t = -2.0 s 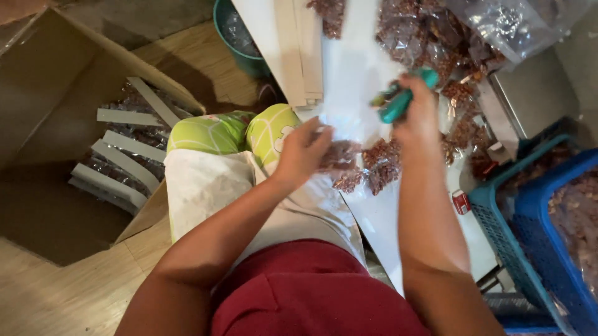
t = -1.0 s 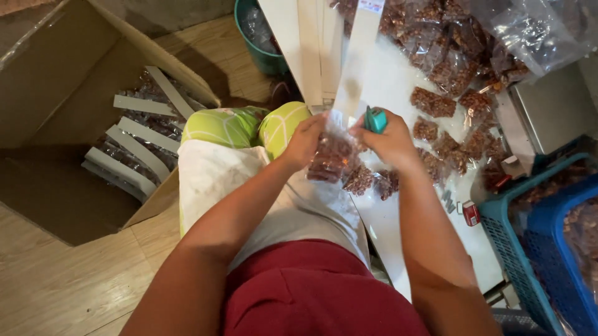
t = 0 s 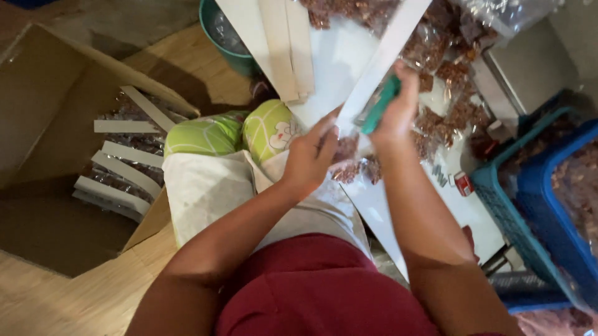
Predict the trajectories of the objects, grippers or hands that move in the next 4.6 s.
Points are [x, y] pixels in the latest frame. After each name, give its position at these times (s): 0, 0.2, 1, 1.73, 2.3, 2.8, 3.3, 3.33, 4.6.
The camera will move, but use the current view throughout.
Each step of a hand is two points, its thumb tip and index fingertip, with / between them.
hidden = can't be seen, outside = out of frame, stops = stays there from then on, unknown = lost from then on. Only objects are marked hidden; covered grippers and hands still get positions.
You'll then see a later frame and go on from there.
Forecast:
green stapler: [379, 105] [403, 130] [359, 115] [358, 102] [352, 153] [368, 101] [387, 84] [387, 83] [354, 123]
labelled cardboard strip: [383, 61] [323, 74] [343, 56] [391, 50] [302, 63] [343, 54] [350, 49] [351, 50] [290, 80]
clear snack packet: [344, 147] [318, 160] hidden hidden hidden hidden hidden hidden hidden
clear snack packet: hidden hidden [328, 147] [318, 145] [311, 143] hidden hidden hidden hidden
clear snack packet: hidden hidden hidden hidden [342, 134] [327, 128] [328, 123] [329, 123] [303, 138]
left hand: [334, 133]/[341, 109] [307, 132]/[310, 130] [311, 118]/[318, 113] [331, 127]/[338, 99] [306, 121]/[304, 120] [314, 108]/[321, 111] [326, 106]/[329, 91] [325, 106]/[327, 87] [286, 120]/[292, 117]
right hand: [400, 57]/[383, 65] [376, 144]/[396, 142] [332, 127]/[341, 117] [386, 63]/[365, 84] [353, 164]/[355, 146] [346, 113]/[350, 109] [403, 43]/[385, 63] [403, 41]/[385, 56] [345, 140]/[357, 133]

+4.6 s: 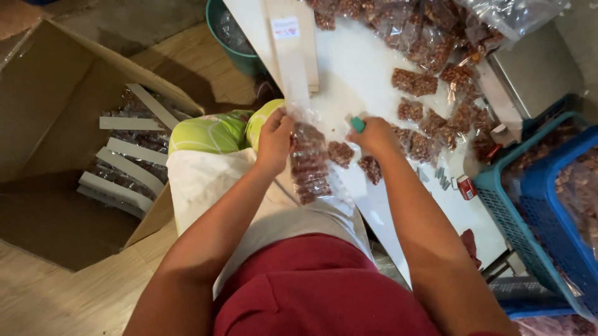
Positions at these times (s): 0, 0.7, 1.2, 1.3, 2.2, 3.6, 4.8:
green stapler: [358, 124] [362, 94] [375, 84] [361, 85] [420, 153] [363, 87] hidden
labelled cardboard strip: [294, 79] [335, 67] [339, 68] [342, 67] [318, 83] [354, 73] [327, 61]
clear snack packet: [340, 154] [329, 125] [333, 127] [335, 128] [315, 122] hidden hidden
left hand: [289, 119]/[296, 116] [317, 100]/[324, 99] [318, 109]/[322, 86] [320, 111]/[324, 84] [310, 104]/[311, 104] [330, 110]/[333, 83] [323, 85]/[317, 89]
right hand: [348, 140]/[360, 134] [338, 108]/[344, 96] [394, 51]/[379, 58] [384, 43]/[361, 53] [405, 164]/[422, 154] [393, 46]/[366, 45] unknown

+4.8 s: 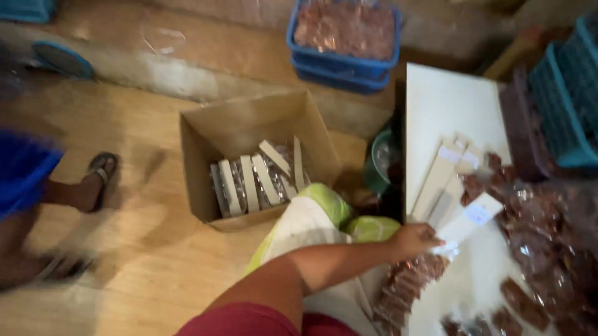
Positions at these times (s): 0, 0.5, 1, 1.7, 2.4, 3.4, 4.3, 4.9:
green stapler: hidden hidden hidden [507, 287] [510, 270] [549, 283] [516, 256] [528, 265]
labelled cardboard strip: [458, 229] [457, 222] [468, 238] [470, 246] [486, 259] [420, 227] [450, 240] [480, 261]
clear snack packet: hidden hidden hidden [452, 279] [471, 282] [435, 246] hidden hidden
clear snack packet: hidden hidden hidden hidden hidden [504, 266] [453, 251] hidden
left hand: [444, 241]/[434, 239] [445, 241]/[434, 238] [448, 252]/[440, 248] [466, 255]/[467, 250] [476, 267]/[495, 252] [449, 228]/[444, 216] [464, 232]/[467, 226] [467, 260]/[473, 245]

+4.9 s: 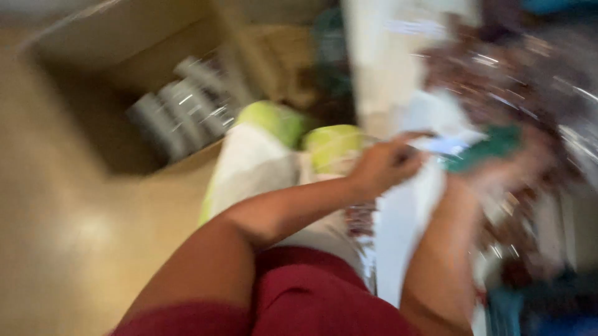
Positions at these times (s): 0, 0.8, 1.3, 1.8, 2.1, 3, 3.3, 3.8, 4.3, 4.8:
green stapler: [481, 149] [512, 214] [474, 212] [492, 246] [455, 184] [442, 189] [439, 193] [462, 184] [489, 172] [452, 161]
labelled cardboard strip: [435, 147] [215, 76] [212, 93] stops
labelled cardboard strip: [384, 73] [384, 73] [384, 73] [366, 69] [377, 67] [383, 85] [444, 110] [451, 118] [454, 121] [465, 121]
clear snack packet: hidden hidden hidden hidden hidden hidden [384, 199] [405, 194] [408, 181] [389, 179]
left hand: [420, 162]/[426, 143] [220, 98]/[228, 97] [305, 118]/[295, 110] [364, 124]/[354, 118] [357, 111]/[353, 108] [355, 150]/[355, 144] [401, 166]/[397, 162] [409, 168]/[414, 162] [416, 164]/[417, 153] [420, 167]/[426, 152]
right hand: [526, 135]/[515, 118] [534, 212]/[526, 196] [487, 200]/[488, 185] [468, 241]/[478, 233] [448, 194]/[469, 169] [430, 192]/[437, 189] [410, 192]/[416, 185] [423, 181]/[437, 179] [460, 161]/[468, 161] [482, 145]/[458, 144]

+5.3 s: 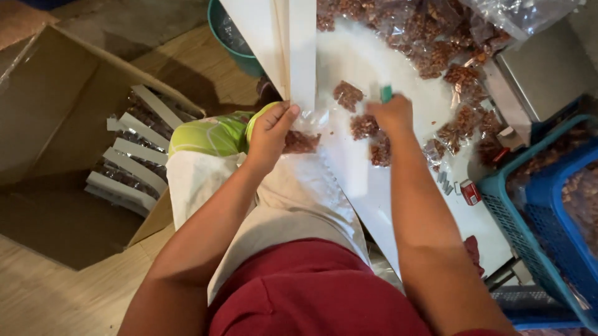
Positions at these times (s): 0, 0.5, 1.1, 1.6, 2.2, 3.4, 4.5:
green stapler: [386, 94] [360, 129] [376, 99] [365, 87] [346, 124] [386, 89] [422, 139]
labelled cardboard strip: [303, 51] [308, 50] [342, 44] [425, 41] [286, 53] [345, 41] [321, 67]
clear snack packet: [301, 141] [298, 142] hidden hidden [293, 163] hidden [307, 178]
clear snack packet: [364, 126] [325, 168] [327, 131] [310, 142] [295, 152] hidden hidden
clear snack packet: [348, 95] [348, 95] [348, 95] [348, 95] [348, 95] [326, 130] [311, 152]
left hand: [298, 109]/[301, 107] [298, 109]/[301, 110] [317, 112]/[322, 95] [330, 121]/[333, 91] [288, 122]/[284, 129] [317, 109]/[322, 92] [310, 129]/[303, 123]
right hand: [365, 107]/[379, 102] [342, 145]/[342, 137] [351, 96]/[360, 96] [394, 58]/[366, 72] [342, 126]/[348, 118] [380, 62]/[376, 73] [401, 147]/[407, 143]

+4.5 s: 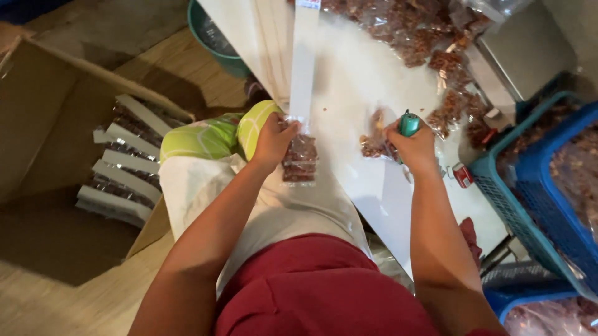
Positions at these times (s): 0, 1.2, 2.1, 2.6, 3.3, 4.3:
green stapler: [408, 125] [355, 81] [393, 88] [387, 120] [342, 106] [402, 97]
labelled cardboard strip: [304, 61] [327, 43] [332, 56] [299, 53] [318, 53] [313, 54]
clear snack packet: [299, 174] hidden [316, 187] [300, 182] [298, 184] [315, 191]
clear snack packet: [377, 131] [317, 127] [324, 153] [303, 142] hidden hidden
clear snack packet: hidden hidden hidden hidden [306, 141] [322, 146]
left hand: [298, 124]/[290, 119] [302, 115]/[302, 89] [315, 132]/[316, 125] [299, 125]/[291, 125] [298, 117]/[308, 112] [309, 126]/[304, 118]
right hand: [389, 134]/[394, 130] [380, 47]/[352, 62] [369, 98]/[380, 96] [385, 134]/[391, 128] [318, 119]/[328, 113] [379, 101]/[388, 101]

